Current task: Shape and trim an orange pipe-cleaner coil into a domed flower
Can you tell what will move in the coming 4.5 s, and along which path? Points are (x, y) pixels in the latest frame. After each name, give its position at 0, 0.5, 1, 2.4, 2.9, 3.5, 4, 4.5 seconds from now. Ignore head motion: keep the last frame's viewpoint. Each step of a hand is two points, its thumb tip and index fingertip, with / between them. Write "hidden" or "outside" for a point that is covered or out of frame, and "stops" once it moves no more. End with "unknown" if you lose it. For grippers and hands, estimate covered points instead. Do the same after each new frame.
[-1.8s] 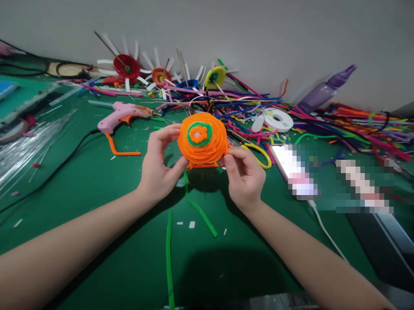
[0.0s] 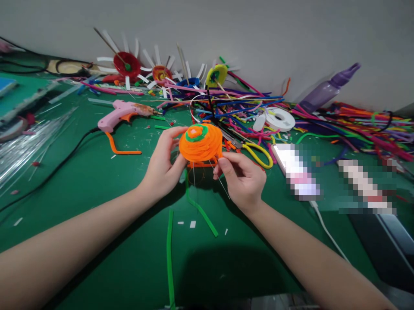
orange pipe-cleaner coil flower with wire spokes: (201, 143) (201, 143) (206, 147) (212, 152) (213, 158) (215, 156) (213, 158) (211, 155)
left hand: (190, 151)/(189, 130) (191, 151)/(190, 129) (194, 161)/(200, 128) (190, 157)/(206, 137) (193, 156)/(207, 143) (199, 163)/(206, 132) (193, 161)/(200, 137) (192, 154)/(202, 143)
right hand: (219, 161)/(216, 159) (220, 161)/(217, 160) (226, 159)/(222, 156) (237, 159)/(232, 153) (237, 160)/(232, 154) (245, 156)/(237, 155) (245, 158)/(237, 156) (239, 158)/(238, 155)

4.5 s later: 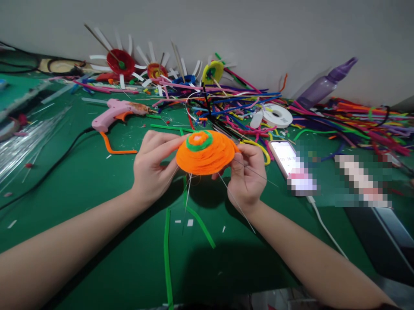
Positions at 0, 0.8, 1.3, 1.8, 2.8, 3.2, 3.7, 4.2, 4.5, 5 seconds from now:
orange pipe-cleaner coil flower with wire spokes: (206, 152) (208, 155) (209, 156) (205, 155) (204, 155) (205, 156) (205, 155) (201, 151) (199, 150) (197, 151)
left hand: (187, 152)/(196, 141) (195, 166)/(189, 155) (199, 176)/(189, 165) (201, 174)/(186, 170) (203, 177)/(194, 168) (202, 177)/(194, 167) (203, 176)/(197, 168) (200, 167)/(192, 166) (197, 166)/(191, 166) (192, 163)/(185, 167)
right hand: (234, 155)/(233, 152) (235, 152)/(233, 150) (237, 152)/(232, 149) (232, 151)/(229, 149) (228, 149)/(226, 147) (227, 149)/(226, 147) (226, 146)/(224, 149) (223, 146)/(222, 149) (221, 149)/(219, 155) (216, 153)/(214, 160)

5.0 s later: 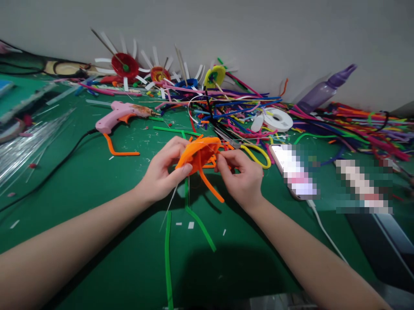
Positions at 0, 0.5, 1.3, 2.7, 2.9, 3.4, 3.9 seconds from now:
orange pipe-cleaner coil flower with wire spokes: (199, 154) (205, 154) (207, 152) (197, 155) (196, 155) (194, 156) (192, 156)
left hand: (195, 166)/(187, 170) (189, 161)/(189, 168) (205, 176)/(193, 165) (194, 173)/(204, 140) (195, 176)/(204, 141) (193, 170)/(203, 148) (194, 171)/(204, 147)
right hand: (218, 157)/(216, 163) (219, 156)/(219, 163) (217, 157)/(220, 164) (206, 169)/(206, 175) (205, 170)/(206, 175) (202, 172)/(203, 173) (204, 170)/(203, 173)

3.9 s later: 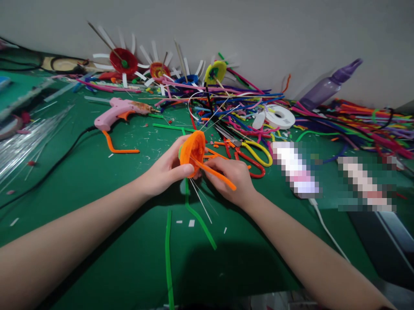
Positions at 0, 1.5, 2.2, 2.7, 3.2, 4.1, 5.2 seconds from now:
orange pipe-cleaner coil flower with wire spokes: (193, 153) (182, 142) (182, 143) (180, 142) (179, 142) (178, 141) (183, 146)
scissors with red and yellow handles: (241, 144) (241, 144) (240, 146) (252, 133) (280, 132) (235, 154) (235, 157)
left hand: (195, 169)/(205, 144) (186, 148)/(186, 128) (185, 144)/(185, 134) (183, 143)/(186, 134) (180, 137)/(183, 134) (172, 125)/(183, 128) (172, 129)/(186, 131)
right hand: (204, 167)/(203, 171) (242, 147)/(231, 153) (250, 163)/(251, 152) (255, 157)/(265, 143) (259, 142)/(269, 141) (233, 166)/(244, 154) (224, 168)/(241, 157)

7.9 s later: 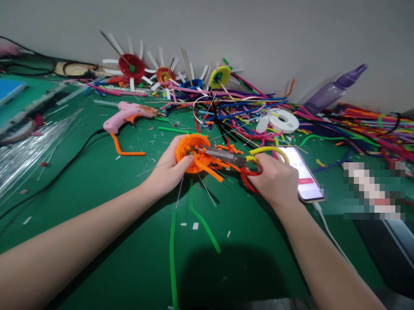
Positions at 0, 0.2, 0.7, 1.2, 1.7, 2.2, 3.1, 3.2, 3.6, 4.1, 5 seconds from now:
left hand: (195, 154)/(198, 141) (195, 154)/(198, 140) (191, 154)/(196, 141) (187, 151)/(191, 137) (191, 155)/(197, 141) (194, 156)/(199, 144) stops
right hand: (249, 162)/(253, 163) (251, 162)/(253, 161) (242, 163)/(253, 159) (236, 164)/(250, 156) (243, 165)/(253, 159) (245, 170)/(249, 162) (232, 169)/(245, 161) (233, 168)/(245, 160) (243, 168)/(248, 161) (243, 168)/(249, 160) (238, 173)/(243, 168)

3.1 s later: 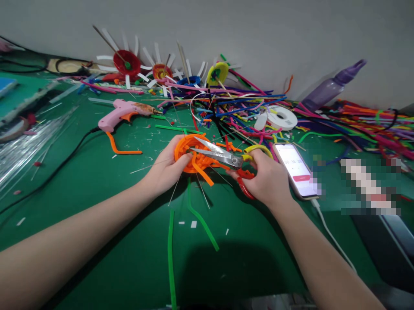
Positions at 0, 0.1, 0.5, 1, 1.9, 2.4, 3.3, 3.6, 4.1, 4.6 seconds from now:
right hand: (230, 167)/(243, 159) (231, 166)/(243, 157) (241, 166)/(246, 159) (241, 166)/(247, 158) (236, 171)/(242, 166) (238, 172)/(243, 172) (239, 171)/(244, 170) (236, 171)/(244, 169) (234, 172)/(245, 170) (228, 169)/(246, 169)

